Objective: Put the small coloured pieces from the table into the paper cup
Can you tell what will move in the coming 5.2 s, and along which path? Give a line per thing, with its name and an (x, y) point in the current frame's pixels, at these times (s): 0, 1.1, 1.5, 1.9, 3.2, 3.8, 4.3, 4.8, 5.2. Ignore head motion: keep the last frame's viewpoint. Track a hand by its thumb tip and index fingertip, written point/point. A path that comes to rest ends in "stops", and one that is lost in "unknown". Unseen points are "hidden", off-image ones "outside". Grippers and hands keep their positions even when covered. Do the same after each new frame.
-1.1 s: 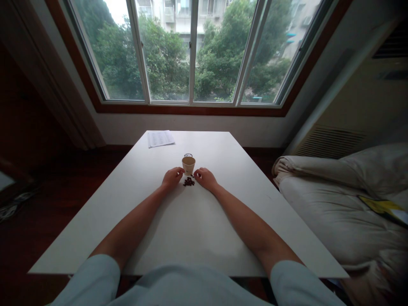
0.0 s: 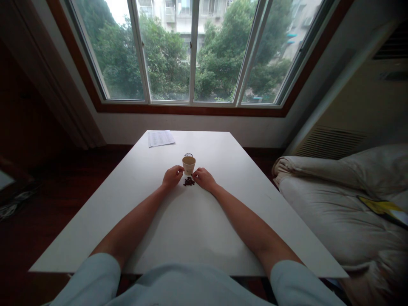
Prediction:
small dark red piece: (184, 172) (184, 168) (185, 162) hidden hidden hidden hidden hidden hidden
small dark red piece: (193, 175) (197, 172) (197, 171) (199, 170) (193, 159) hidden hidden hidden hidden
left hand: (181, 172)/(184, 171) (182, 170)/(185, 170) (182, 169)/(186, 163) (184, 173)/(188, 163) (183, 181)/(188, 180) (184, 182)/(189, 181) (184, 181)/(187, 181) (181, 178)/(183, 179) (181, 176)/(183, 176)
right hand: (195, 178)/(193, 178) (200, 171)/(199, 171) (200, 171)/(199, 169) (202, 169)/(201, 167) (196, 165)/(192, 159) (199, 177)/(197, 176) (197, 178)/(195, 176) stops

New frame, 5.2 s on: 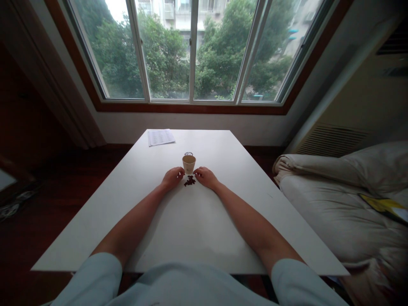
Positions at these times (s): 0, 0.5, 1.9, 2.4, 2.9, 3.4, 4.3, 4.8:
small dark red piece: (184, 173) (183, 167) (188, 157) hidden hidden hidden hidden hidden
small dark red piece: hidden hidden (195, 175) (194, 176) (198, 173) (197, 169) (196, 159) hidden
left hand: (181, 175)/(184, 175) (179, 169)/(183, 170) (186, 161)/(188, 157) (186, 166)/(187, 167) (185, 189)/(189, 182) (185, 182)/(187, 180) (179, 181)/(181, 181) (181, 176)/(183, 176)
right hand: (198, 176)/(193, 174) (197, 178)/(190, 178) (199, 178)/(196, 177) (198, 178)/(195, 178) (201, 173)/(199, 173) (201, 172)/(197, 171) (200, 161)/(197, 159) (200, 162)/(196, 159)

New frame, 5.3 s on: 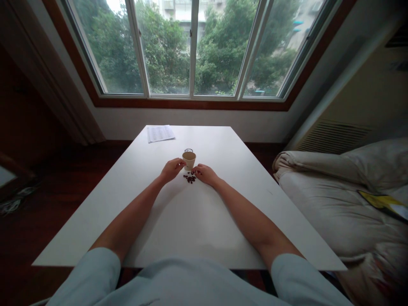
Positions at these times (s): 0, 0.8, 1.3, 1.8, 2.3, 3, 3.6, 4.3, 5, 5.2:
small dark red piece: (186, 163) (187, 154) hidden hidden hidden hidden hidden hidden hidden hidden
small dark red piece: hidden hidden hidden hidden hidden (185, 173) (183, 172) (184, 164) (188, 158) hidden
left hand: (183, 165)/(186, 166) (184, 166)/(187, 155) (182, 164)/(186, 161) (185, 172)/(187, 174) (183, 176)/(186, 175) (182, 175)/(185, 175) (181, 173)/(183, 173) (180, 166)/(185, 167) (184, 166)/(190, 159) (185, 168)/(190, 158)

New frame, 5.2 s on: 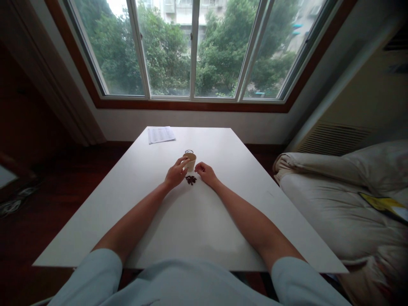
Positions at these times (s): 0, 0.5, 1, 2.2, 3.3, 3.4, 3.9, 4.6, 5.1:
small dark red piece: (195, 170) (195, 169) (196, 169) (199, 165) (195, 157) hidden hidden hidden hidden
left hand: (186, 169)/(191, 160) (186, 171)/(190, 159) (186, 171)/(189, 159) (182, 170)/(186, 170) (183, 174)/(187, 175) stops
right hand: (198, 170)/(196, 169) (197, 170)/(196, 168) (197, 169)/(197, 168) (202, 164)/(202, 162) (199, 157)/(196, 153) (200, 157)/(196, 153) (198, 173)/(196, 174) (198, 176)/(196, 177) (197, 177)/(195, 176)

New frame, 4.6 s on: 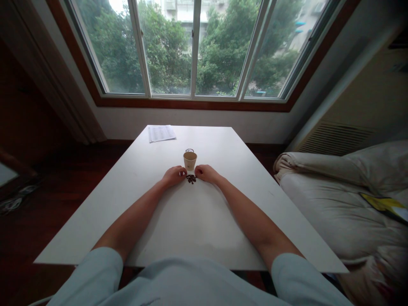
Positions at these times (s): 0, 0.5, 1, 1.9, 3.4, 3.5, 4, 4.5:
left hand: (185, 176)/(187, 175) (184, 175)/(186, 174) (181, 172)/(182, 173) (179, 171)/(183, 170) (182, 172)/(182, 171) (182, 172)/(182, 171) (183, 175)/(185, 176) (183, 186)/(184, 184)
right hand: (199, 175)/(197, 175) (198, 175)/(195, 175) (199, 173)/(198, 173) (202, 171)/(201, 172) (201, 170)/(198, 171) (201, 170)/(198, 170) (201, 170)/(198, 170) (202, 165)/(200, 163)

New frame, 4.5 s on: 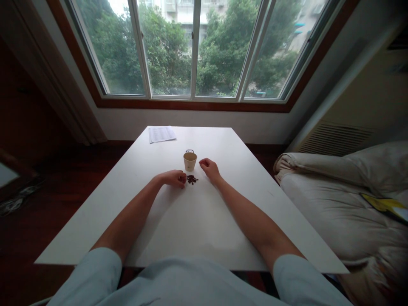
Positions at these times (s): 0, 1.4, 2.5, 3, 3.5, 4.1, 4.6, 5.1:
small dark red piece: (184, 185) (185, 176) (182, 157) (186, 153) hidden hidden hidden hidden
small dark red piece: (198, 179) (196, 180) (202, 168) (201, 168) (200, 166) (197, 156) hidden hidden
left hand: (183, 186)/(184, 185) (183, 177)/(184, 178) (181, 158)/(181, 156) (182, 157)/(185, 153) (182, 159)/(184, 157) (184, 174)/(188, 174) (186, 178)/(190, 176) (186, 178)/(189, 178)
right hand: (202, 165)/(200, 164) (200, 180)/(198, 180) (204, 168)/(202, 168) (204, 168)/(201, 168) (203, 167)/(201, 167) (202, 157)/(199, 154) (197, 157)/(194, 154) (197, 160)/(196, 161)

